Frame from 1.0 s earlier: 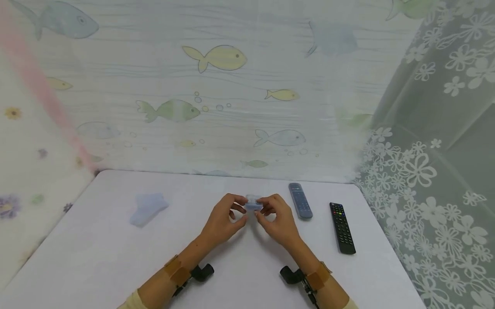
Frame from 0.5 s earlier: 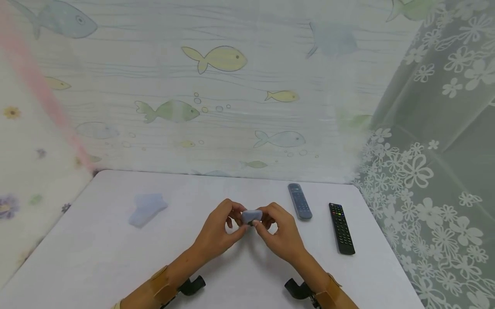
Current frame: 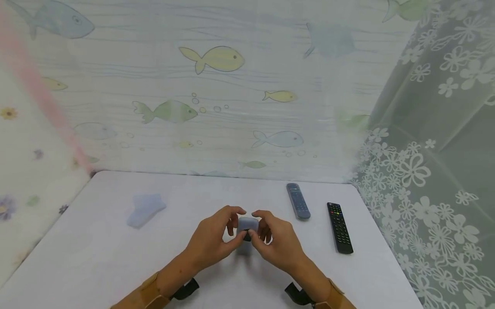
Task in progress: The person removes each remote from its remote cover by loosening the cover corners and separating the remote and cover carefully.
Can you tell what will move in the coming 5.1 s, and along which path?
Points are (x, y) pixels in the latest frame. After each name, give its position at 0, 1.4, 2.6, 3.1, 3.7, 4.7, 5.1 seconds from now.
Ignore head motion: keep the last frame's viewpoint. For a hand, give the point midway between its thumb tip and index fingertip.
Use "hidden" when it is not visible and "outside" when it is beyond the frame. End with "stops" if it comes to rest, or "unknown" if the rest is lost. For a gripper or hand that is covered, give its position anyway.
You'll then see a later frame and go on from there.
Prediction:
black remote with white buttons: (247, 227) (239, 235) (244, 251) (243, 258) (242, 262) (241, 255) (243, 258)
translucent blue remote cover: (247, 224) (239, 242) (244, 255) (243, 260) (242, 264) (240, 261) (242, 266)
left hand: (243, 224) (233, 228) (239, 223) (239, 229) (238, 234) (233, 232) (236, 238)
right hand: (250, 223) (244, 227) (248, 224) (247, 228) (243, 234) (244, 232) (248, 238)

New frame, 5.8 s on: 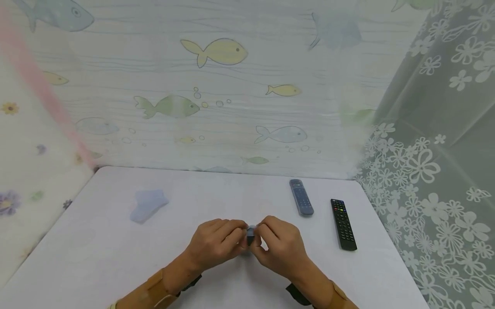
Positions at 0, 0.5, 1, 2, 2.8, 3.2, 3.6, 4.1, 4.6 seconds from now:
black remote with white buttons: (250, 239) (246, 230) (244, 228) (243, 227) (244, 229) (245, 231) (245, 223) (249, 223) (260, 218)
translucent blue remote cover: (250, 233) (244, 237) (241, 236) (241, 237) (242, 241) (243, 243) (242, 238) (243, 240) (244, 227)
left hand: (241, 232) (235, 223) (233, 214) (239, 212) (240, 220) (238, 225) (235, 224) (236, 227) (239, 221)
right hand: (256, 234) (251, 224) (248, 218) (245, 217) (243, 226) (247, 227) (248, 228) (246, 221) (252, 216)

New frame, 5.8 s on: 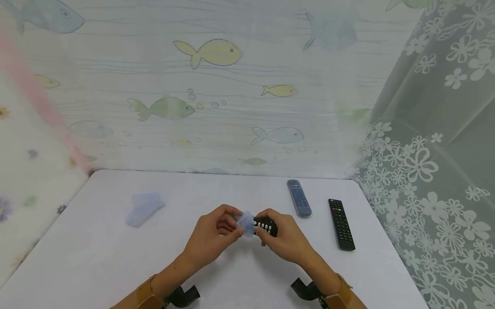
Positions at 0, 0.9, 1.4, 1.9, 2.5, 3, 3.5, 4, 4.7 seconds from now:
black remote with white buttons: (261, 226) (259, 225) (266, 216) (273, 222) (299, 226) (320, 222) (330, 230) (328, 233) (319, 231)
translucent blue remote cover: (246, 224) (238, 223) (205, 206) (201, 210) (182, 219) (173, 221) stops
left hand: (241, 223) (231, 216) (204, 199) (198, 202) (183, 212) (178, 213) (179, 218) stops
right hand: (252, 224) (259, 224) (271, 217) (277, 221) (301, 225) (320, 219) (330, 225) (328, 228) (323, 232)

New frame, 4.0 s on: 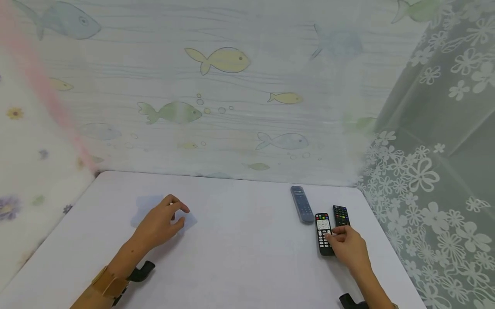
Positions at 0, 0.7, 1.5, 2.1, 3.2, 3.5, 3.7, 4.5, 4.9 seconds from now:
black remote with white buttons: (324, 234) (312, 230) (312, 234) (311, 239) stops
rounded black remote: (302, 204) (302, 204) (302, 204) (302, 204) (298, 200) (299, 200) (298, 200) (289, 203) (278, 210)
translucent blue remote cover: (302, 204) (302, 204) (302, 204) (302, 204) (298, 200) (299, 200) (298, 200) (289, 203) (278, 210)
left hand: (184, 217) (181, 215) (186, 216) (210, 214) (282, 212) (291, 212) (293, 214) (284, 213) (272, 215)
right hand: (328, 233) (323, 236) (323, 234) (308, 218) (299, 205) (300, 206) (301, 207) (293, 210) (281, 214)

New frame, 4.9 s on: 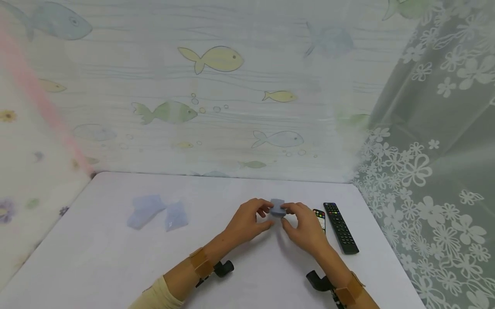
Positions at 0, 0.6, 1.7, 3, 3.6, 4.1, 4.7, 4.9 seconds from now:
rounded black remote: (278, 209) (266, 222) (252, 270) (249, 268) (249, 264) (250, 255) (251, 249) (251, 249)
translucent blue remote cover: (278, 209) (266, 222) (251, 275) (248, 270) (248, 267) (249, 259) stops
left hand: (271, 214) (260, 225) (250, 246) (244, 244) (244, 240) (245, 232) (240, 231) (243, 226)
right hand: (280, 213) (266, 225) (257, 248) (251, 240) (251, 238) (255, 229) (252, 224) (249, 226)

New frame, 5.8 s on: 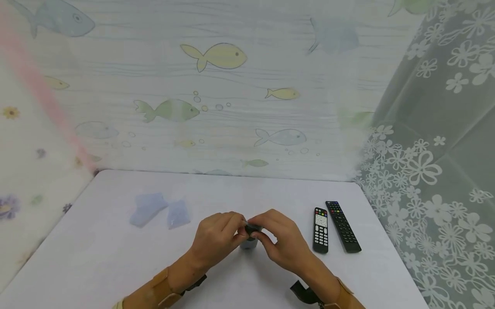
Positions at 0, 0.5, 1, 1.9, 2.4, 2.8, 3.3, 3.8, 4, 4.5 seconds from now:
rounded black remote: (251, 233) (250, 227) (252, 228) (250, 227) (246, 222) (248, 222) (250, 224) (252, 225) (252, 225) (247, 230)
translucent blue remote cover: (248, 242) (247, 233) (250, 234) (248, 234) (243, 232) (246, 229) (250, 229) (253, 221) (253, 221) (248, 239)
left hand: (239, 222) (240, 219) (244, 223) (246, 221) (240, 215) (241, 219) (243, 221) (244, 224) (245, 222) (252, 225)
right hand: (247, 229) (245, 225) (252, 217) (252, 218) (252, 213) (256, 214) (258, 217) (259, 220) (261, 222) (255, 226)

